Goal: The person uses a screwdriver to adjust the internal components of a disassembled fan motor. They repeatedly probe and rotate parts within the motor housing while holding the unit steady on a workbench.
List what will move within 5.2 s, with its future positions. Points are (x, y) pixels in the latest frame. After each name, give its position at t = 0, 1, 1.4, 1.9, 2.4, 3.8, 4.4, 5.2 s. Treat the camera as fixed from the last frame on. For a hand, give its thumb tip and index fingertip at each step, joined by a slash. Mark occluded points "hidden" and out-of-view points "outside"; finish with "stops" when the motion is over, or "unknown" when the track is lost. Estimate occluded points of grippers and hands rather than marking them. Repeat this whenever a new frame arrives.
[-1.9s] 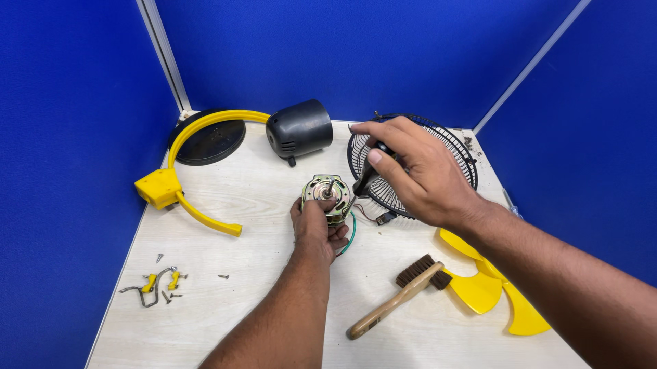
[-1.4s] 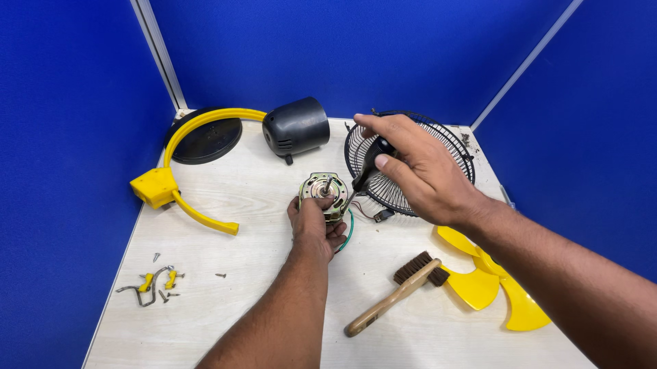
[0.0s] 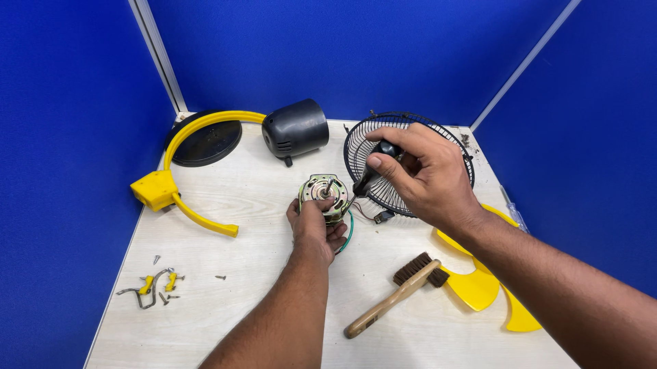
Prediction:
black-handled screwdriver: (365, 181) (372, 178) (400, 186) (415, 239) (408, 246) (401, 240) stops
left hand: (331, 201)/(301, 202) (331, 202)/(299, 204) (327, 200)/(301, 202) (306, 202)/(302, 212) (311, 230)/(312, 228) (297, 211)/(317, 216) (302, 211)/(318, 214) (313, 199)/(326, 210)
right hand: (372, 160)/(370, 137) (378, 158)/(393, 143) (428, 159)/(442, 163) (466, 220)/(460, 222) (452, 228)/(445, 231) (325, 223)/(336, 219) (331, 218)/(338, 218) (332, 219)/(341, 220)

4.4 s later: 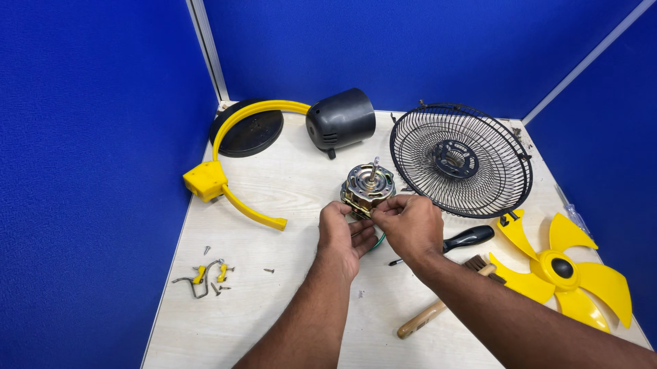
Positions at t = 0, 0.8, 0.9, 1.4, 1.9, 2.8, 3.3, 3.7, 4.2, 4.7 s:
metal fan motor with wires: (369, 189) (366, 187) (367, 187) (366, 190) (361, 180) (392, 168) (372, 158) (368, 164) (371, 173) (353, 172)
left hand: (343, 206)/(358, 209) (356, 195)/(367, 205) (360, 188)/(369, 204) (362, 195)/(348, 205) (354, 197)/(343, 174) (367, 190)/(360, 128) (355, 193)/(345, 144) (354, 187)/(352, 158) (362, 178)/(338, 176) (339, 164)/(325, 166)
right hand: (374, 214)/(381, 215) (375, 216)/(383, 217) (375, 217)/(383, 217) (388, 223)/(386, 221) (386, 207)/(386, 197) (413, 182)/(397, 177) (396, 180)/(382, 179) (384, 197)/(381, 193) (380, 201)/(378, 203) (419, 198)/(405, 191)

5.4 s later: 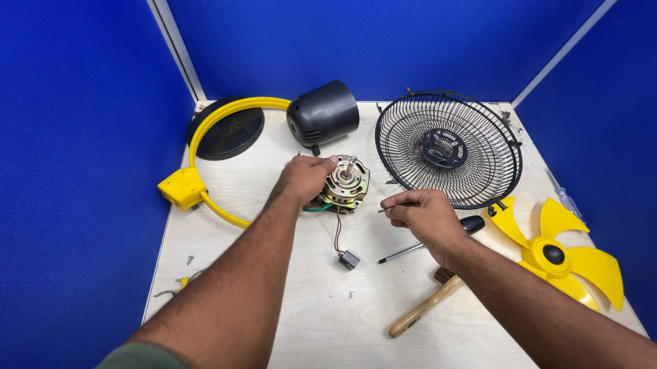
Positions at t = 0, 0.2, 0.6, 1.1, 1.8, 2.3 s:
thin metal motor bolt: (383, 210) (382, 215) (391, 222) (397, 229) (391, 233) (359, 197)
left hand: (333, 160)/(331, 167) (340, 159)/(331, 160) (336, 189)/(326, 190) (348, 217)/(337, 217) (358, 212)/(354, 217) (347, 211)/(343, 209)
right hand: (387, 212)/(382, 208) (388, 217)/(381, 212) (397, 224)/(391, 220) (405, 233)/(396, 228) (399, 235)/(391, 231) (366, 203)/(366, 195)

